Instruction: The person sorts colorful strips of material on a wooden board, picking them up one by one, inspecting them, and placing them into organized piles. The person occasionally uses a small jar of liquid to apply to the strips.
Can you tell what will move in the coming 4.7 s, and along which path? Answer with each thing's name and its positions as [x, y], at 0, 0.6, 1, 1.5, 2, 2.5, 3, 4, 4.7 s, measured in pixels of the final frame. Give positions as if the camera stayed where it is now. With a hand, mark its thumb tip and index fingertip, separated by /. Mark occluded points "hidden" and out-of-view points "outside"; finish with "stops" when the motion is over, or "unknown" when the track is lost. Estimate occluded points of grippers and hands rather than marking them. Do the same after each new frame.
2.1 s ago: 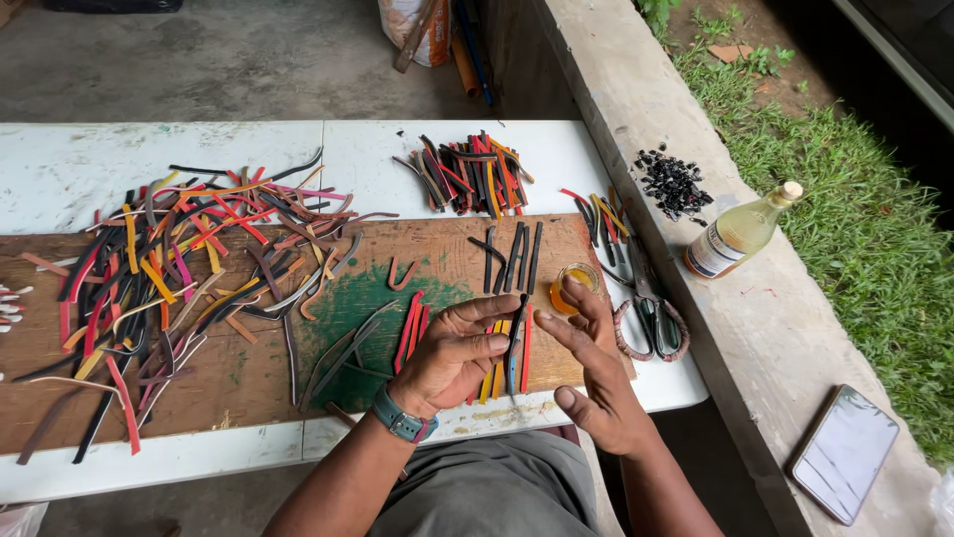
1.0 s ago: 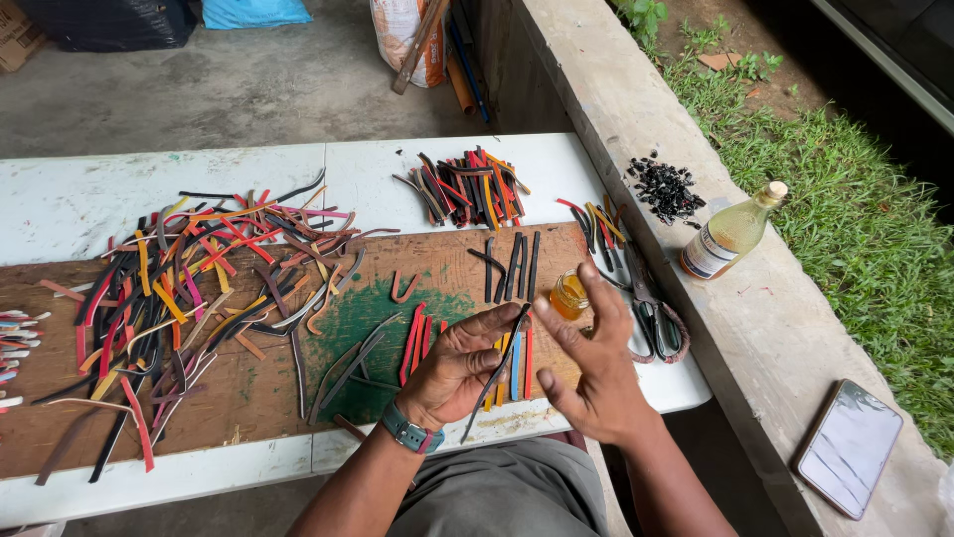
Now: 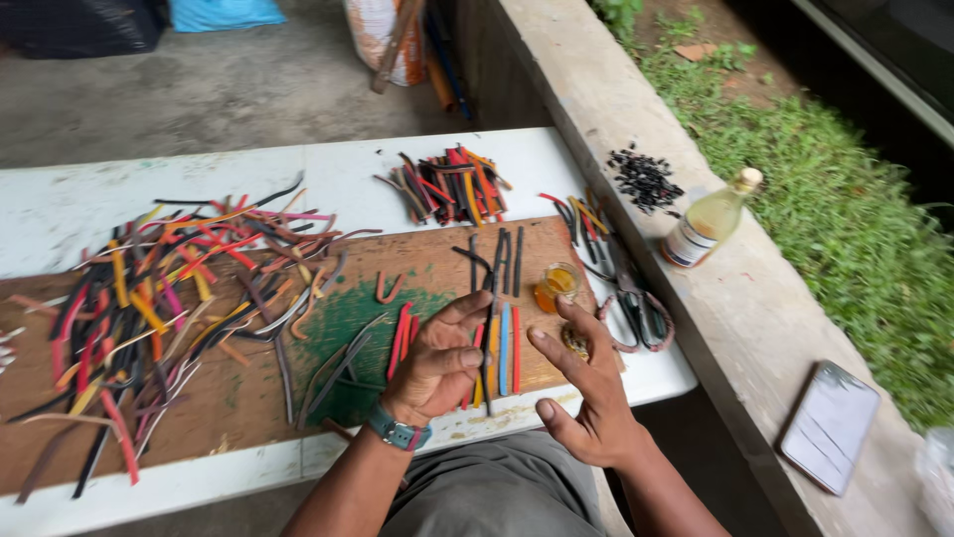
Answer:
black rubber strip: [487, 336] [485, 343] [461, 336] [482, 334] [488, 327] [469, 346] [446, 272] [455, 272] [455, 272]
left hand: [474, 357]/[486, 300] [475, 373]/[491, 295] [456, 361]/[454, 311] [471, 377]/[484, 302] [469, 392]/[486, 302] [452, 400]/[467, 309] [446, 292]/[443, 251] [272, 255]/[259, 244] [265, 279]/[231, 289]
right hand: [538, 407]/[533, 337] [498, 434]/[485, 376] [572, 309]/[572, 289] [526, 408]/[513, 332] [503, 412]/[490, 353] [515, 362]/[513, 311] [851, 498]/[822, 428] [591, 471]/[659, 370] [571, 315]/[582, 284]

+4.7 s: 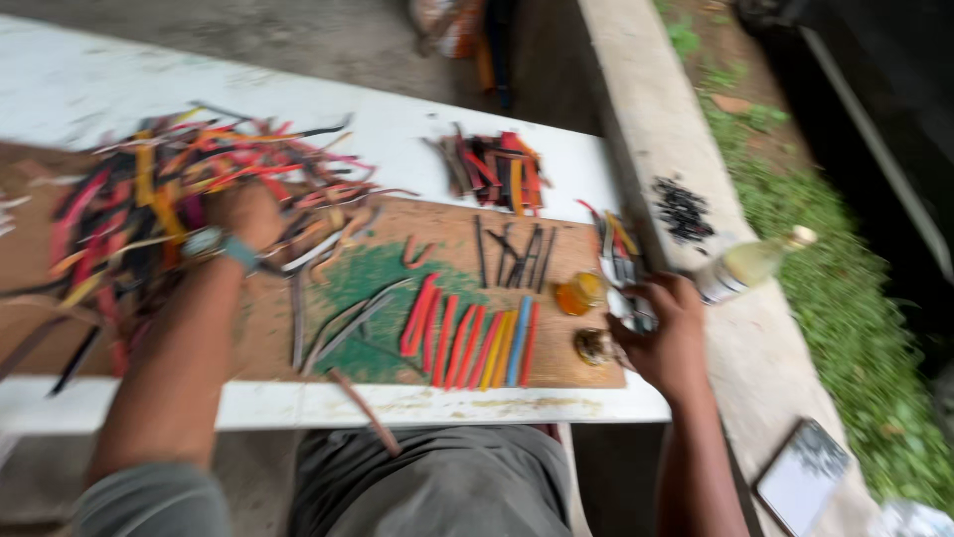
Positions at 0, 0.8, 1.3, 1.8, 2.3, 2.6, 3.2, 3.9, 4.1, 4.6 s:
black strip with white edge: hidden hidden hidden [261, 125] [495, 316] [505, 337] [505, 354] [497, 330] [515, 329] [515, 316]
left hand: [298, 211]/[262, 213] [244, 170]/[244, 164] [220, 162]/[217, 139] [296, 153]/[281, 121] [484, 314]/[494, 280] [499, 327]/[513, 290] [504, 344]/[520, 302] [489, 327]/[502, 294] [499, 345]/[513, 299] [508, 329]/[509, 299]
right hand: [610, 318]/[629, 290] [603, 309]/[603, 291] [609, 304]/[617, 286] [611, 298]/[635, 264] [592, 369]/[584, 292] [572, 380]/[560, 297] [546, 366]/[553, 297] [609, 318]/[619, 290] [606, 314]/[611, 292] [550, 397]/[558, 323]

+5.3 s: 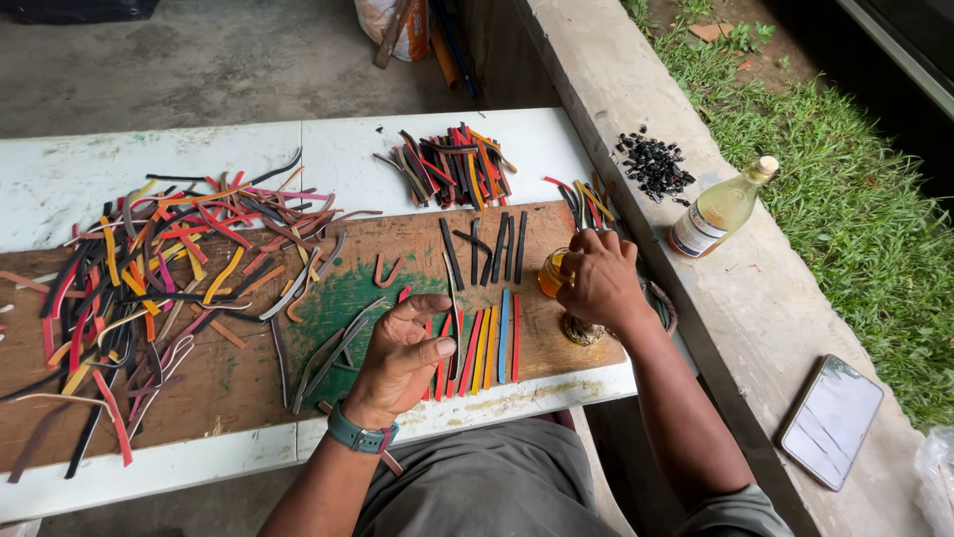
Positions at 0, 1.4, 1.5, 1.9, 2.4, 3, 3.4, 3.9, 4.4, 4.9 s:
black strip with white edge: [455, 316] [445, 333] [444, 331] [435, 304] [443, 316] [432, 256] stops
brown strip with white edge: [389, 461] [389, 461] [389, 461] [389, 461] [389, 461] [389, 461] [389, 461] [389, 461] [357, 467] [365, 386]
left hand: [446, 347]/[443, 307] [438, 349]/[440, 289] [436, 347]/[435, 291] [431, 336]/[427, 303] [433, 348]/[433, 297] [435, 276]/[432, 246] [428, 263]/[421, 244] [381, 375]/[384, 364] [376, 445]/[371, 447] [411, 327]/[414, 315]
right hand: [566, 293]/[566, 274] [467, 410]/[449, 342] [466, 410]/[448, 347] [477, 421]/[454, 363] [460, 358]/[447, 305] [543, 377]/[538, 329] [539, 369]/[544, 320] [499, 380]/[533, 317] [495, 382]/[517, 324] [503, 376]/[530, 315]

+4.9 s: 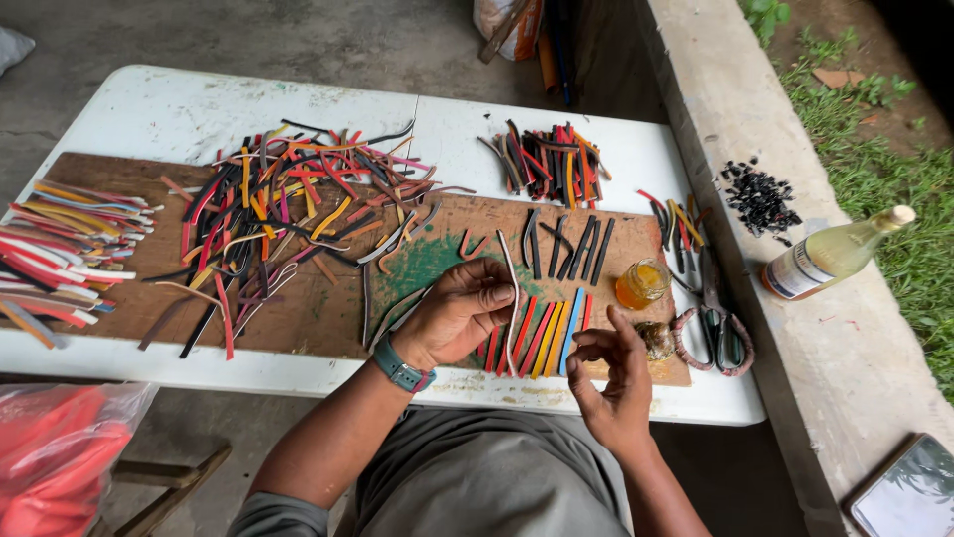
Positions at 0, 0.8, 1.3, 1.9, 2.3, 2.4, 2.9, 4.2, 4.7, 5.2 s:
brown strip with white edge: [514, 303] [559, 284] [582, 303] [561, 291] [562, 284] [572, 274] [569, 282] [574, 305] [604, 307] [588, 306]
left hand: [504, 290]/[509, 280] [545, 284]/[539, 244] [530, 302]/[521, 281] [530, 310]/[526, 306] [523, 297]/[526, 280] [524, 297]/[528, 279] [524, 299]/[527, 283] [529, 322]/[544, 273] [535, 326]/[556, 278] [530, 320]/[547, 276]
right hand: [574, 361]/[615, 309] [571, 359]/[605, 307] [575, 329]/[614, 258] [645, 287]/[656, 267] [646, 291]/[656, 282] [645, 295]/[653, 284] [635, 303]/[647, 278] [610, 355]/[605, 295] [578, 344]/[583, 280] [563, 386]/[555, 331]

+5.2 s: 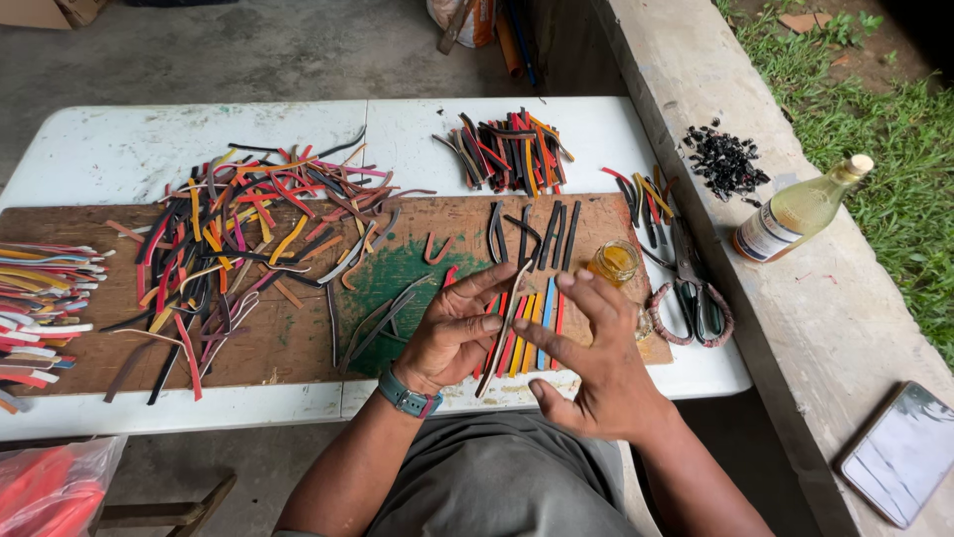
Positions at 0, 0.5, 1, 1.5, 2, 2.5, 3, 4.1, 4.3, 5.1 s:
brown strip with white edge: [504, 328] [507, 310] [495, 292] [484, 279] [472, 301] [373, 326] [386, 315] [584, 308] [578, 308] [586, 324]
left hand: [497, 323]/[509, 275] [495, 322]/[502, 283] [490, 319]/[488, 257] [491, 316]/[479, 238] [464, 338]/[466, 254] [380, 360]/[379, 294] [391, 340]/[380, 280] [583, 345]/[592, 330] [579, 339]/[594, 318] [300, 222]/[298, 224]
right hand: [534, 389]/[519, 334] [627, 276]/[631, 260] [591, 350]/[554, 273] [540, 399]/[505, 304] [543, 333]/[540, 258] [598, 344]/[620, 273] [534, 340]/[558, 276] [691, 322]/[745, 284] [682, 323]/[733, 288] [647, 315]/[681, 262]

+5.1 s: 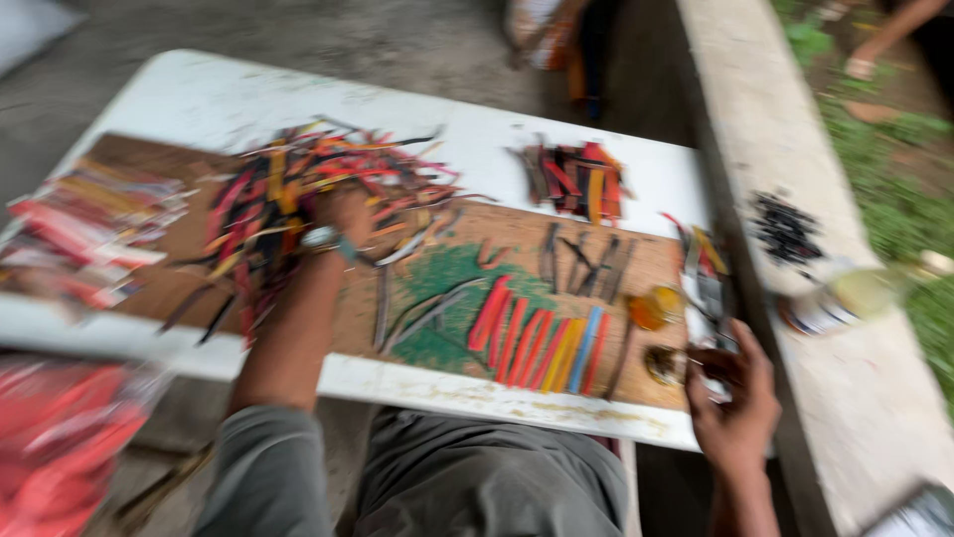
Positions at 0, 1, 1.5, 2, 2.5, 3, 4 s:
yellow rubber strip: hidden [431, 225] [562, 277] [488, 290] [525, 274] [571, 274] [733, 282]
left hand: [362, 207]/[359, 208] [426, 223]/[416, 199] [549, 284]/[550, 259] [487, 306]/[485, 269] [523, 286]/[522, 264] [571, 286]/[572, 275] [643, 366]/[636, 353]
right hand: [694, 369]/[741, 323] [685, 326]/[721, 262] [642, 338]/[675, 293] [656, 339]/[671, 305] [668, 341]/[685, 289] [672, 346]/[699, 302] [738, 325]/[785, 274]

